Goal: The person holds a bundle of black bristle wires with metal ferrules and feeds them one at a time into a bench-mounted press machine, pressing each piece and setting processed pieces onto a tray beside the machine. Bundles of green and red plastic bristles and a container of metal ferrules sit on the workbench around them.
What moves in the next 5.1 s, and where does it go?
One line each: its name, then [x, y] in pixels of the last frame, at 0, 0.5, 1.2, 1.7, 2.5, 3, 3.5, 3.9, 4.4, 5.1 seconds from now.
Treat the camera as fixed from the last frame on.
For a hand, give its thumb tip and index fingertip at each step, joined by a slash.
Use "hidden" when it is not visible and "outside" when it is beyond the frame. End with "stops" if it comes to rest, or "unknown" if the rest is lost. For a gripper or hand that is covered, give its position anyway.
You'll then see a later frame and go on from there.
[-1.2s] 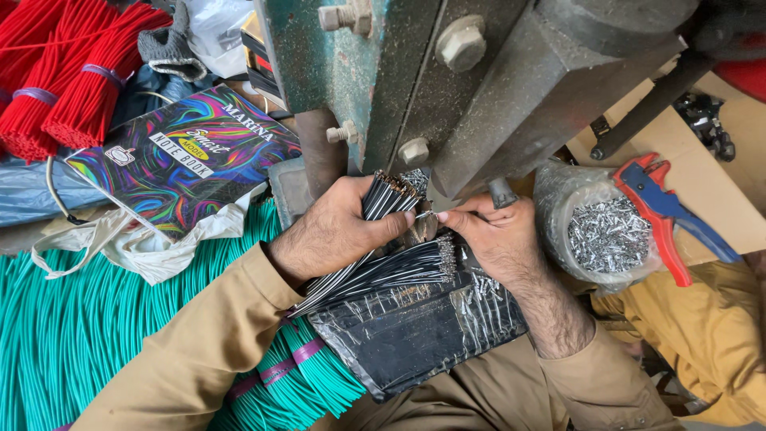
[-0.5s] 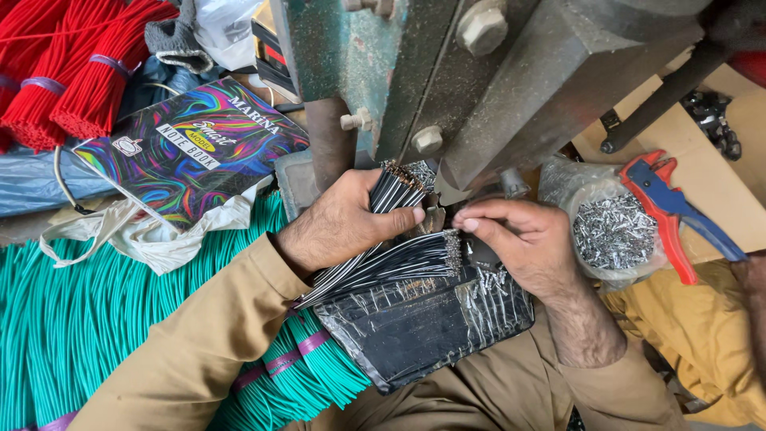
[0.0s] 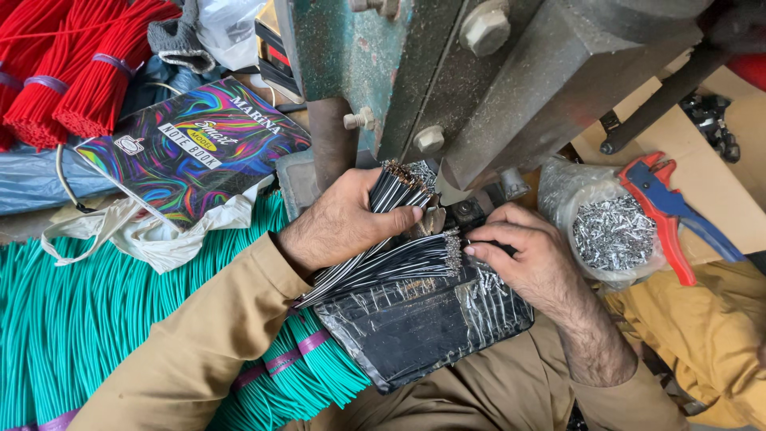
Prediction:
small metal ferrule: [466, 243] [473, 221] [439, 204] [438, 209] hidden hidden hidden hidden hidden hidden
right hand: [472, 250]/[473, 234] [480, 227]/[481, 219] [451, 207]/[447, 192] [451, 214]/[449, 206] [502, 244]/[498, 233] [485, 262]/[490, 249] [477, 286]/[468, 274] [484, 278]/[475, 267] [483, 273]/[474, 263] [487, 268]/[478, 257]

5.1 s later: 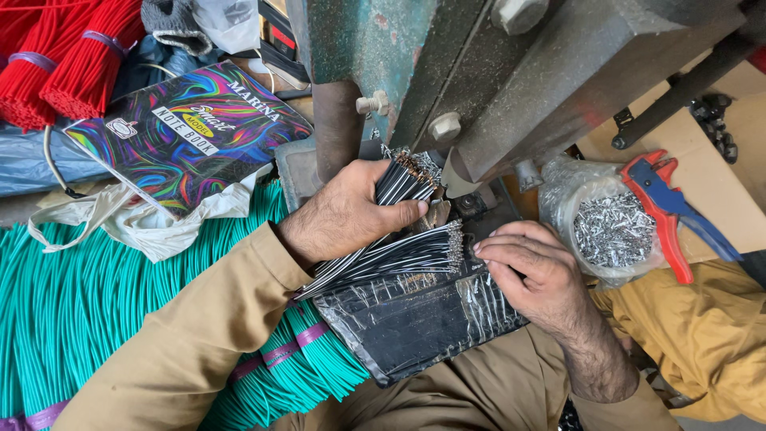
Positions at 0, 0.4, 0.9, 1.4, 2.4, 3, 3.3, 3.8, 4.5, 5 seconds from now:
small metal ferrule: hidden [474, 248] [472, 210] [445, 196] [445, 199] hidden hidden hidden hidden hidden
small metal ferrule: hidden hidden hidden hidden hidden hidden [495, 224] [451, 199] [446, 199] hidden
left hand: [424, 211]/[420, 204] [423, 210]/[420, 203] [423, 212]/[422, 202] [420, 204]/[419, 200] [423, 207]/[422, 202] [430, 215]/[431, 205] [427, 219]/[427, 203] [420, 207]/[422, 201] [424, 208]/[420, 202] [434, 226]/[421, 215]
right hand: [490, 261]/[481, 249] [489, 261]/[480, 249] [499, 217]/[488, 207] [460, 199]/[459, 189] [459, 205]/[456, 194] [500, 260]/[500, 247] [502, 236]/[497, 221] [464, 198]/[463, 194] [460, 201]/[455, 195] [504, 248]/[499, 232]

